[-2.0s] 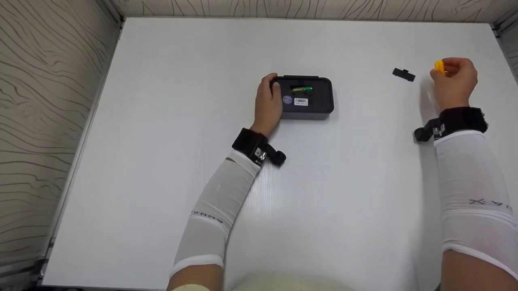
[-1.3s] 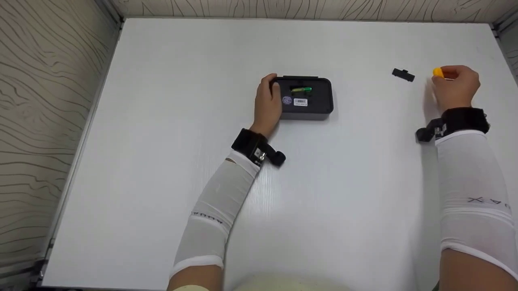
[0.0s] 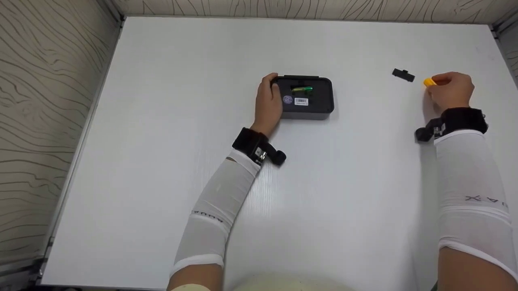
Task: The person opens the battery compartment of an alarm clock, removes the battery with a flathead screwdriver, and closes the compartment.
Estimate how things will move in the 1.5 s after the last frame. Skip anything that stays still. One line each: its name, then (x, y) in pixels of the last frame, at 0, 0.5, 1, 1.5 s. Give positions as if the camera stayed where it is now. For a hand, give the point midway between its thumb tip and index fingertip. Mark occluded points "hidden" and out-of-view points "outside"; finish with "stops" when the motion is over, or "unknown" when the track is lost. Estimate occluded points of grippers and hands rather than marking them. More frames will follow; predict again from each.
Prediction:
right hand: (436, 89) (437, 89) (439, 83) (422, 65)

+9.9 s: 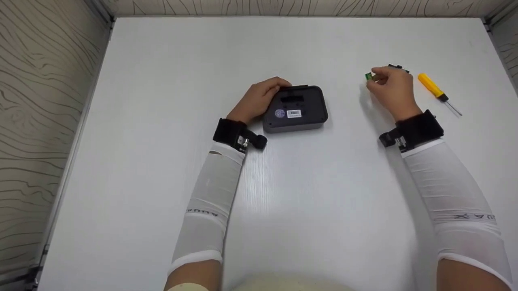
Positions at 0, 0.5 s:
green battery: (370, 78) (393, 82)
right hand: (376, 83) (398, 91)

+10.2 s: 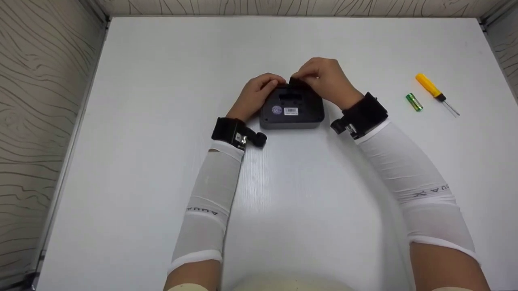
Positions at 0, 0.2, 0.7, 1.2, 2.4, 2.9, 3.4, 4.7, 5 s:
black battery cover: (298, 82) (296, 85) (291, 90) (289, 95) stops
right hand: (302, 84) (301, 86) (294, 92) (292, 97) stops

